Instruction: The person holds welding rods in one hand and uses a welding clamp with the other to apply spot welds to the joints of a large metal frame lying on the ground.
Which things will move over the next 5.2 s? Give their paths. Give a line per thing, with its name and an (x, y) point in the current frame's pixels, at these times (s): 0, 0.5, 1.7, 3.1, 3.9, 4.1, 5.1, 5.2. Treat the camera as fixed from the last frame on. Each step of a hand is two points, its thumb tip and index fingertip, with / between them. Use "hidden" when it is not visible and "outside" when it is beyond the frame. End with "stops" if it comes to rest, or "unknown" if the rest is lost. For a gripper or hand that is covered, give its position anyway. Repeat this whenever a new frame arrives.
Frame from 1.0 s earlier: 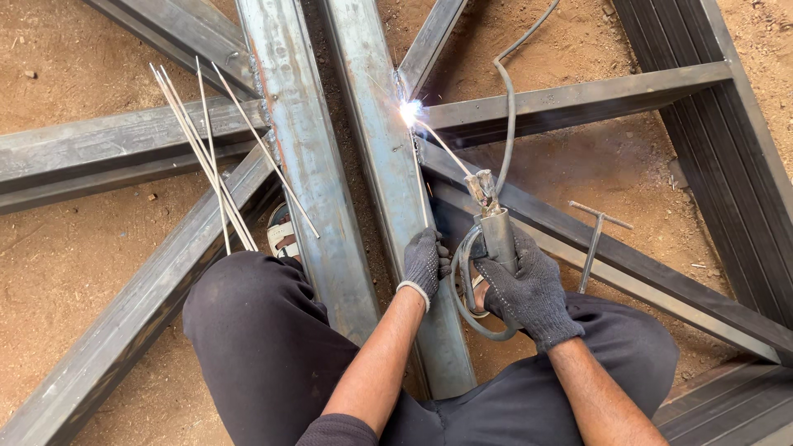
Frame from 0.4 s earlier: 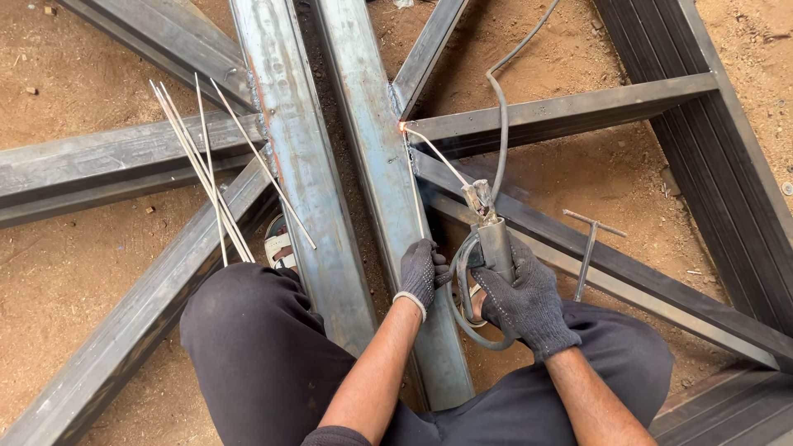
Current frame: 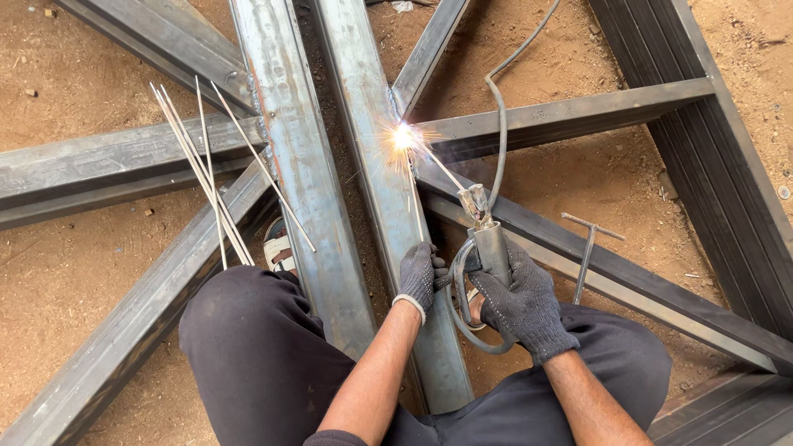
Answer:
welding clamp with electrode: (488, 243) (490, 238) (500, 233) (537, 254) (518, 243) (498, 249) (488, 251) (488, 251)
thin welding rod: (414, 196) (416, 193) (420, 200) (443, 218) (425, 203) (422, 198) stops
left hand: (426, 244)/(434, 248) (429, 247)/(438, 253) (438, 245)/(445, 250) (521, 291)/(510, 265) (437, 249)/(428, 251) (439, 253)/(438, 253) (444, 252)/(436, 248) (443, 252)/(436, 247)
right hand: (475, 277)/(495, 236) (477, 275)/(494, 239) (493, 263)/(499, 237) (522, 280)/(533, 245) (488, 273)/(492, 257) (474, 273)/(497, 262) (459, 272)/(484, 260) (456, 276)/(482, 261)

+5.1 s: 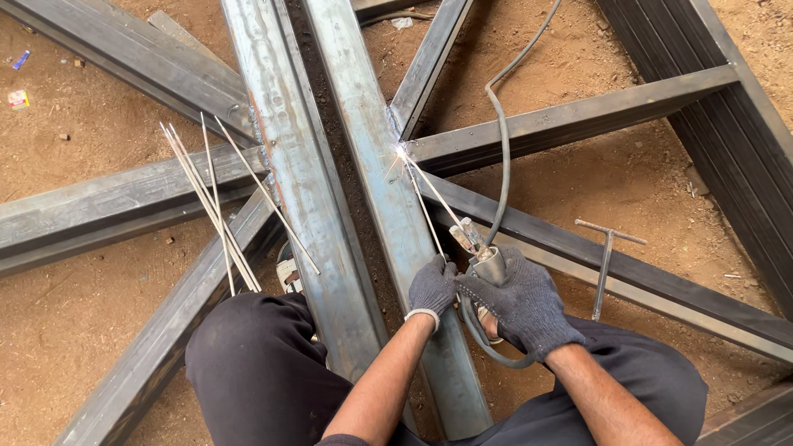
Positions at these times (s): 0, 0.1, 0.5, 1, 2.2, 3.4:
welding clamp with electrode: (489, 264) (490, 264) (496, 263) (488, 263) (487, 266) (469, 274)
right hand: (460, 287)/(487, 273) (458, 291)/(485, 274) (466, 282)/(492, 277) (458, 283)/(487, 271) (454, 289)/(487, 276) (439, 300)/(471, 278)

